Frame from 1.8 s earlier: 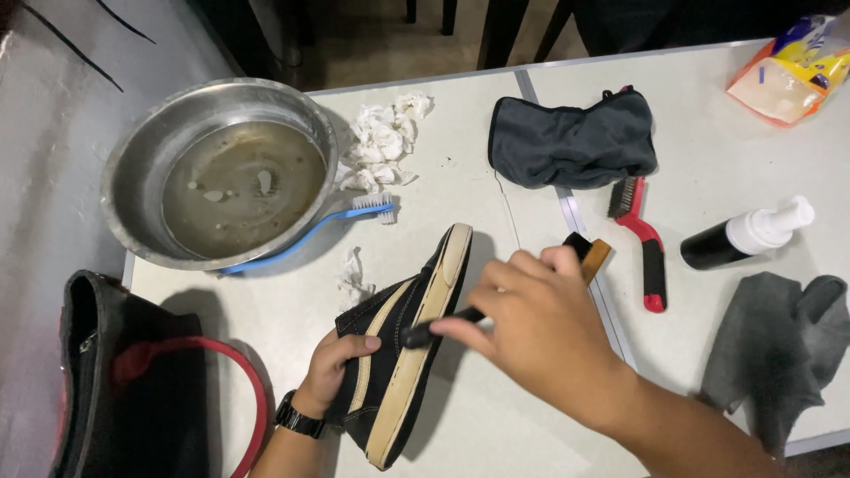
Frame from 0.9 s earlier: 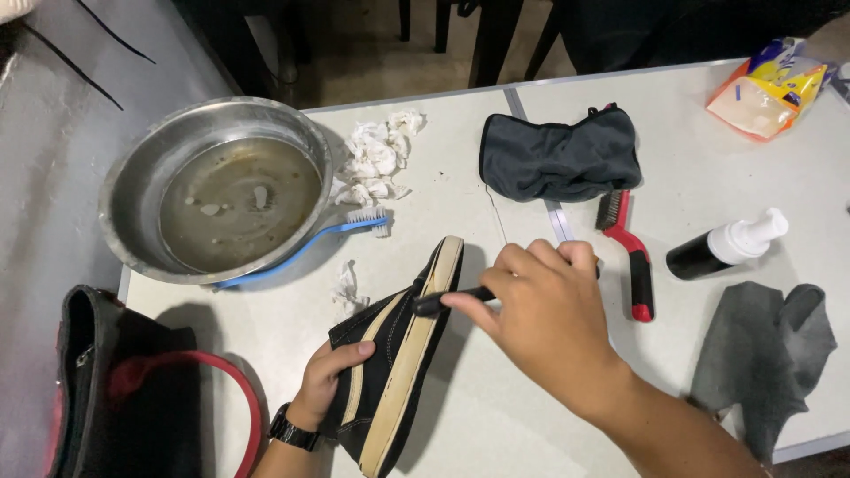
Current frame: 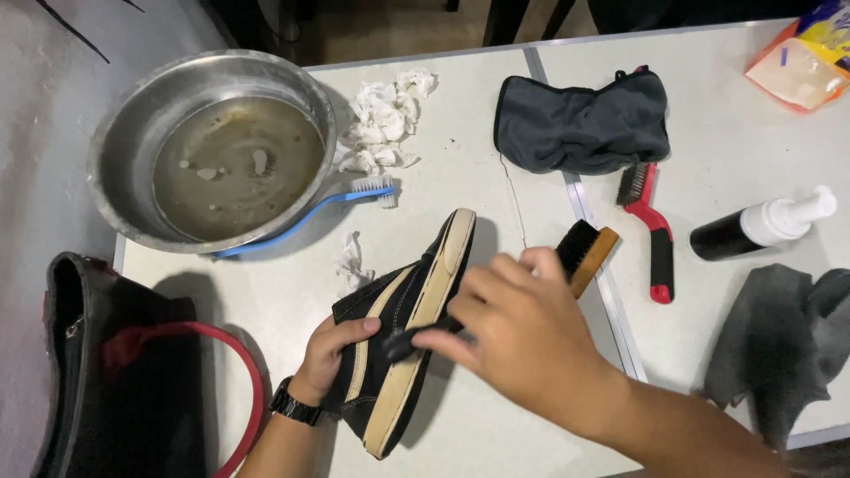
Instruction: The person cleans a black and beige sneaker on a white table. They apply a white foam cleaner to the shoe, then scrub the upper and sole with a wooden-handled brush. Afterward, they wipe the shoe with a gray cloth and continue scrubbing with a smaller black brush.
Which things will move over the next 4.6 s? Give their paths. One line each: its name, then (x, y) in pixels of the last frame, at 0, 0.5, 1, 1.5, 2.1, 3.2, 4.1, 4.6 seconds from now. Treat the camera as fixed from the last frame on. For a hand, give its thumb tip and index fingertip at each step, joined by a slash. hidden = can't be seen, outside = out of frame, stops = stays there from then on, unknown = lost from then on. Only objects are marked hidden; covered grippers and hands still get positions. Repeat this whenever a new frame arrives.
small black brush: (461, 324) (459, 334) (483, 291) (452, 345) (457, 338) (466, 348) (474, 327) (435, 400)
left hand: (376, 324)/(395, 325) (376, 324)/(397, 317) (377, 310)/(389, 319) (380, 310)/(395, 319) (374, 316)/(394, 312) (378, 315)/(397, 313) (382, 307)/(402, 302) (374, 310)/(396, 301)
right hand: (418, 332)/(469, 311) (419, 350)/(452, 324) (435, 321)/(472, 300) (411, 374)/(458, 355) (409, 357)/(462, 347) (423, 360)/(478, 347) (431, 336)/(479, 336) (401, 410)/(446, 390)

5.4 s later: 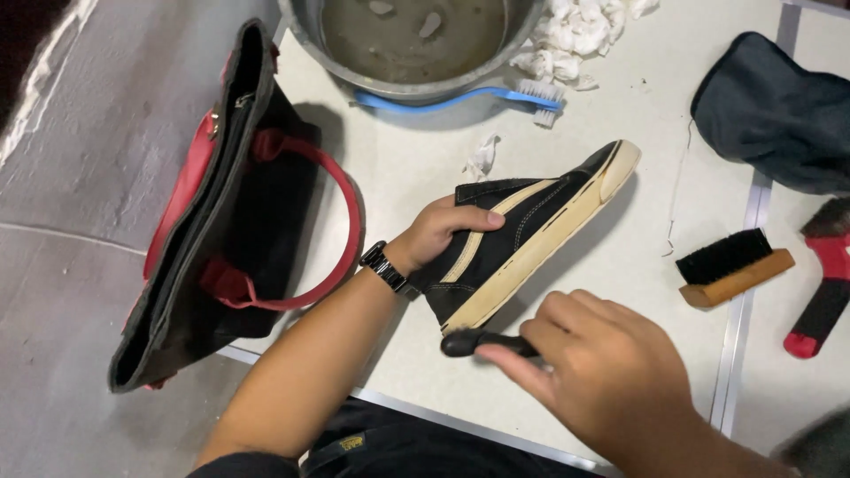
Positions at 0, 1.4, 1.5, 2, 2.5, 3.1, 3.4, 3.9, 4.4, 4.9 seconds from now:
small black brush: (534, 348) (669, 274) (612, 309) (593, 316) (627, 274) (569, 307) (626, 260) (599, 273) (666, 230) (681, 224)
left hand: (499, 221)/(518, 220) (506, 237)/(484, 228) (504, 235)/(480, 230) (504, 237)/(489, 222) (494, 227)/(475, 221) (496, 212)/(490, 226) (498, 230)/(491, 236) (497, 226)/(498, 228) (497, 227)/(493, 232) (500, 231)/(494, 236)
right hand: (488, 344)/(551, 347) (612, 265)/(638, 273) (564, 308)/(600, 301) (550, 320)/(592, 309) (568, 284)/(603, 281) (528, 299)/(561, 297) (576, 254)/(620, 266) (563, 264)/(599, 279) (623, 216)/(648, 238) (641, 207)/(665, 232)

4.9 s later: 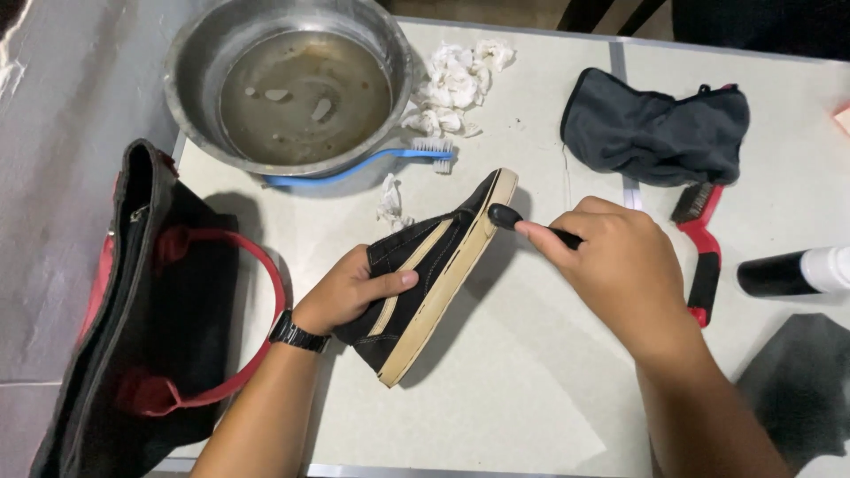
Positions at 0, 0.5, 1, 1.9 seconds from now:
small black brush: (562, 238) (576, 237) (580, 241) (591, 228)
left hand: (415, 276)/(415, 280) (418, 278)/(437, 264) (419, 278)/(432, 276) (419, 278)/(432, 278)
right hand: (525, 230)/(554, 246) (538, 225)/(562, 253) (573, 250)/(550, 204) (620, 220)/(649, 171)

